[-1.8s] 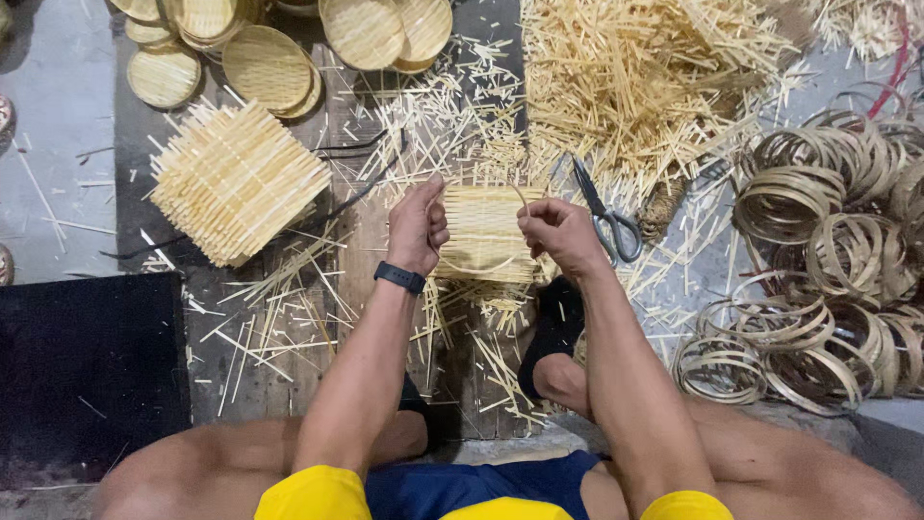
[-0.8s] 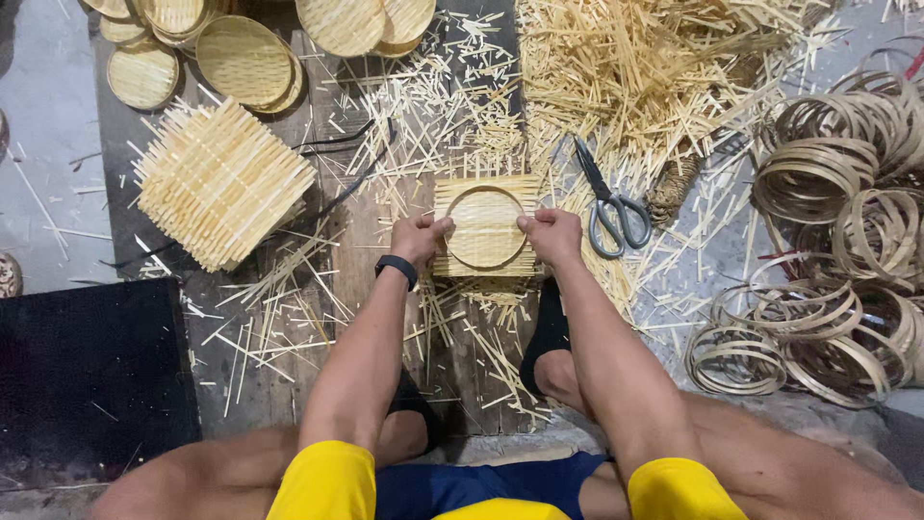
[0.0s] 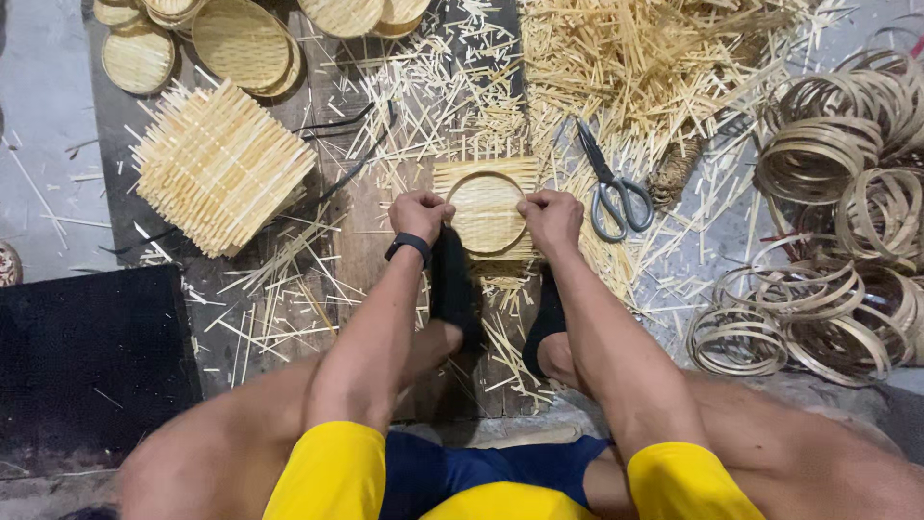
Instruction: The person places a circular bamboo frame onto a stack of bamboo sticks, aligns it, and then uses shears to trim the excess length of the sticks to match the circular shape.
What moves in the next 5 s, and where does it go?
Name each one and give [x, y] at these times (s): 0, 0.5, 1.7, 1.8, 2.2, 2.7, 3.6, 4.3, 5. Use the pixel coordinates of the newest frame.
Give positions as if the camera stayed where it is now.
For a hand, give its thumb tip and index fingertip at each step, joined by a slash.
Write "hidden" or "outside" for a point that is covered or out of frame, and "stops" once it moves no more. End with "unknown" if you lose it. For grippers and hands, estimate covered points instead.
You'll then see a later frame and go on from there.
large metal shears: [611, 182] [611, 182] [611, 182] [611, 182] [611, 182] [611, 182] [581, 196] [528, 237] [544, 218]
woven bamboo stick mat: [485, 212] [485, 212] [485, 212] [485, 212] [486, 219] [484, 213] [476, 195] [473, 193] [480, 200]
left hand: [449, 209]/[441, 205] [449, 215]/[439, 211] [490, 179]/[491, 175] [490, 181]/[489, 176] [488, 183]/[483, 184] [487, 194]/[486, 177] [488, 225]/[474, 187] [489, 224]/[465, 197] [482, 243]/[479, 210]
right hand: [522, 205]/[527, 197] [522, 214]/[530, 210] [477, 253]/[475, 261] [477, 253]/[476, 256] [510, 199]/[512, 209] [584, 153]/[591, 167] [589, 236]/[598, 216] [516, 256]/[526, 271] [552, 239]/[575, 228]

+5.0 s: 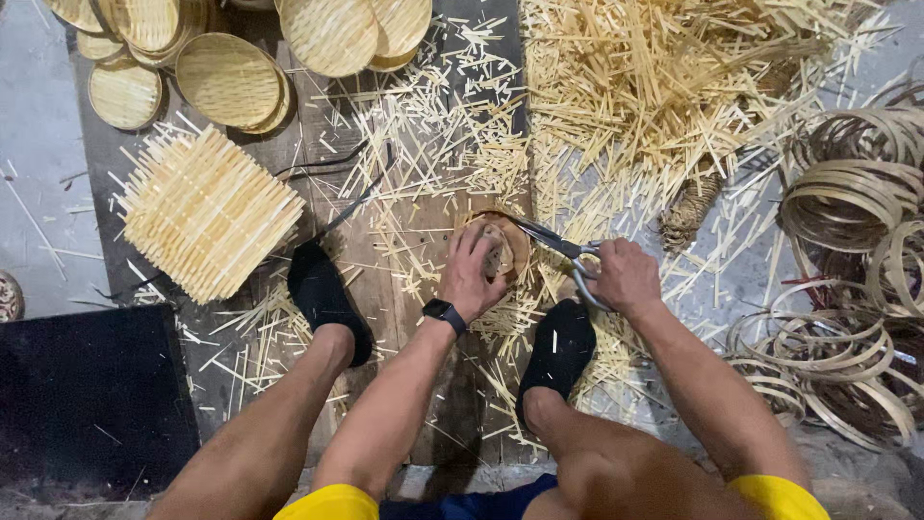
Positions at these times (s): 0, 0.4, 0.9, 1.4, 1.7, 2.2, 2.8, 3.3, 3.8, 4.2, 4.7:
large metal shears: [569, 251] [567, 252] [562, 248] [575, 254] [566, 252] [566, 253] [554, 250] [556, 250] [567, 255] [613, 224] [620, 222]
circular bamboo frame: [491, 248] [485, 254] [486, 254] [491, 256] [489, 264] [488, 265] [489, 267] [488, 267] [486, 272] [486, 273] [495, 285]
woven bamboo stick mat: [491, 248] [486, 254] [487, 253] [492, 256] [489, 263] [489, 264] [490, 266] [489, 266] [487, 271] [486, 272] [496, 285]
round wooden mold block: [491, 253] [488, 256] [492, 253] [496, 256] [496, 266] [494, 268] [495, 269] [493, 272] [490, 275] [487, 277] [494, 282]
left hand: [498, 278]/[496, 244] [503, 274]/[487, 232] [492, 274]/[486, 231] [487, 275]/[504, 237] [499, 289]/[487, 240] [514, 290]/[495, 238] [497, 288]/[500, 248] [482, 298]/[511, 265] [487, 299]/[510, 276] [466, 248]/[465, 244] [471, 249]/[476, 244]
right hand: [578, 271]/[605, 259] [573, 273]/[602, 254] [571, 270]/[599, 250] [579, 276]/[613, 259] [574, 270]/[604, 256] [571, 276]/[603, 254] [572, 269]/[593, 253] [578, 267]/[595, 252] [575, 269]/[601, 265] [593, 267]/[620, 249] [525, 268]/[529, 277]

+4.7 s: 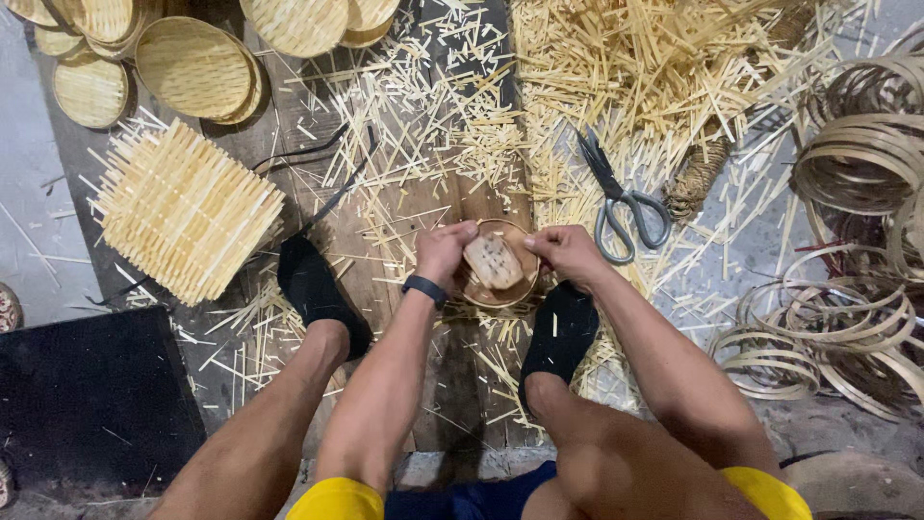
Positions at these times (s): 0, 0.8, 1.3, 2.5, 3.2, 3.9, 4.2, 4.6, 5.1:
circular bamboo frame: [497, 263] [493, 248] [444, 233] outside stops
woven bamboo stick mat: [497, 263] [493, 248] [444, 233] outside stops
round wooden mold block: [494, 261] [510, 257] [543, 252] [471, 236] hidden hidden hidden hidden hidden
woven bamboo stick mat: [189, 209] [189, 209] [189, 209] [168, 193] [473, 233] [478, 235] [505, 236] stops
bunch of bamboo rings: [761, 364] [761, 364] [761, 364] [761, 364] [761, 364] [761, 364] [807, 362] [816, 330] [817, 197]
left hand: [469, 228]/[473, 222] [478, 245]/[473, 233] [410, 194]/[417, 209] [239, 215]/[223, 197] [470, 277]/[454, 262] [411, 240]/[404, 230] [385, 232]/[392, 233] [389, 241]/[386, 235] [378, 238]/[375, 232]
right hand: [524, 245]/[529, 254] [515, 256]/[520, 245] [546, 250]/[539, 250] [510, 247]/[508, 258] [510, 243]/[514, 233] [612, 232]/[630, 219] [817, 354]/[836, 357] [774, 306]/[790, 305] [759, 214]/[764, 217]

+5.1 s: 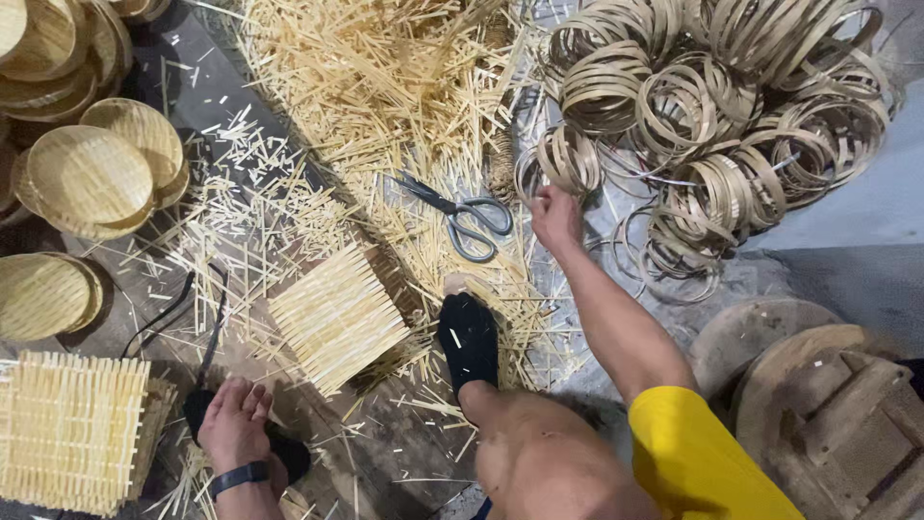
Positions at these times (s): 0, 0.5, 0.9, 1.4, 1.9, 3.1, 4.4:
circular bamboo frame: hidden hidden [466, 260] [343, 382] [350, 490] [301, 398] [337, 323]
bunch of bamboo rings: [560, 165] [561, 175] [532, 206] stops
left hand: [236, 386]/[233, 381] [221, 386]/[219, 382] [242, 324]/[223, 309] [246, 366]/[264, 342] [210, 372]/[276, 424] [223, 357]/[229, 391] [303, 338]/[293, 336]
right hand: [528, 197]/[534, 197] [557, 197]/[562, 191] [481, 288]/[475, 277] [362, 437]/[303, 414] [279, 471]/[260, 478] [291, 330]/[349, 363] [360, 301]/[365, 290]

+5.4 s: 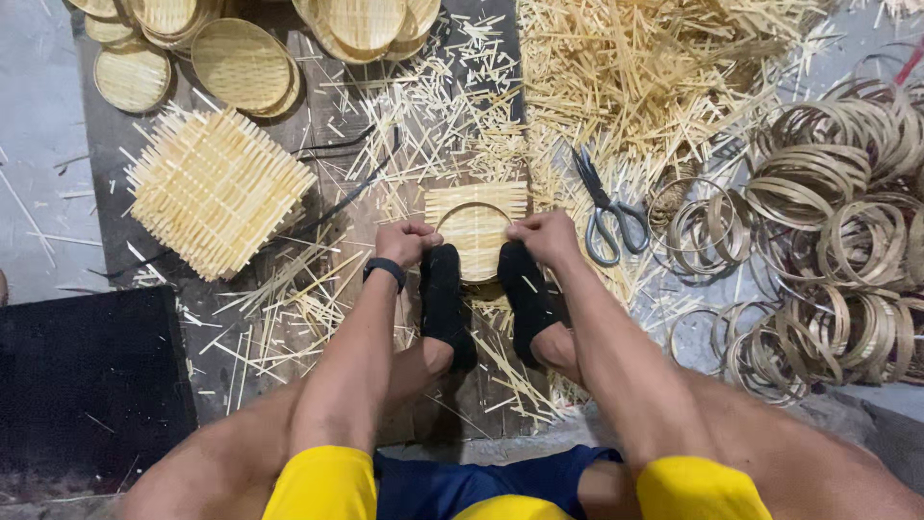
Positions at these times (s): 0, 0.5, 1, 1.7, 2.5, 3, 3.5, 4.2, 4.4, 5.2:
large metal shears: [605, 207] [605, 207] [605, 207] [605, 207] [564, 226] [537, 242] [546, 236] [541, 235] [551, 235] [540, 231]
round wooden mold block: hidden hidden hidden [463, 223] [466, 222] [469, 226] [478, 227] [488, 231] [487, 231] [477, 237]
woven bamboo stick mat: [475, 231] [475, 231] [482, 232] [476, 236] [476, 207] [474, 210] [482, 210] [494, 209] [493, 211] [489, 217]
circular bamboo frame: [474, 241] [485, 230] [479, 243] [466, 234] [463, 224] [465, 225] [474, 227] [482, 229] [481, 230] [477, 236]
left hand: [439, 238]/[432, 233] [477, 188]/[478, 190] [470, 199]/[463, 216] [457, 266]/[462, 262] [481, 244]/[461, 187] [480, 250]/[464, 203] [493, 249]/[462, 207] [487, 254]/[484, 210] [481, 257]/[484, 214] [496, 256]/[493, 226]
right hand: [512, 227]/[523, 223] [474, 269]/[476, 287] [499, 216]/[506, 232] [631, 232]/[642, 229] [548, 260]/[559, 262] [521, 274]/[539, 286] [552, 251]/[573, 246] [552, 254]/[576, 241] [564, 250]/[578, 237] [559, 248]/[572, 231]

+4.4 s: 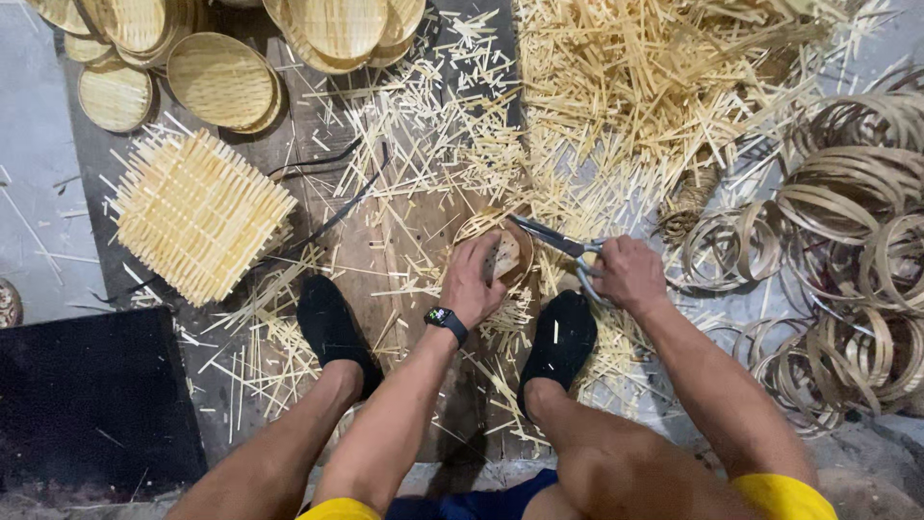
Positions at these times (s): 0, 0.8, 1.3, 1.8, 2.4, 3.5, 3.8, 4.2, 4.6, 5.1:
large metal shears: [576, 250] [562, 246] [568, 244] [558, 242] [559, 242] [599, 214] stops
round wooden mold block: [498, 254] [488, 260] [490, 260] [496, 258] [489, 258] [490, 262] [496, 268] [499, 277] [488, 259] [512, 269]
woven bamboo stick mat: [492, 253] [489, 258] [490, 258] [492, 257] [483, 258] [488, 258] [494, 261] [497, 271] [487, 264] [494, 257]
circular bamboo frame: [492, 253] [488, 258] [490, 258] [491, 257] [483, 258] [488, 258] [494, 261] [497, 271] [487, 264] [495, 257]
left hand: [492, 282]/[494, 235] [509, 281]/[506, 248] [504, 289]/[513, 262] [499, 280]/[480, 231] [497, 278]/[488, 231] [481, 261]/[460, 225] [468, 236]/[466, 228] [473, 239]/[472, 232] [457, 282]/[466, 279] [473, 261]/[472, 259]
right hand: [591, 266]/[608, 251] [585, 264]/[602, 244] [573, 268]/[606, 247] [569, 264]/[602, 245] [580, 254]/[597, 241] [597, 245]/[624, 230] [565, 250]/[580, 231] [526, 248]/[527, 250] [522, 272]/[525, 277] [515, 267]/[521, 266]

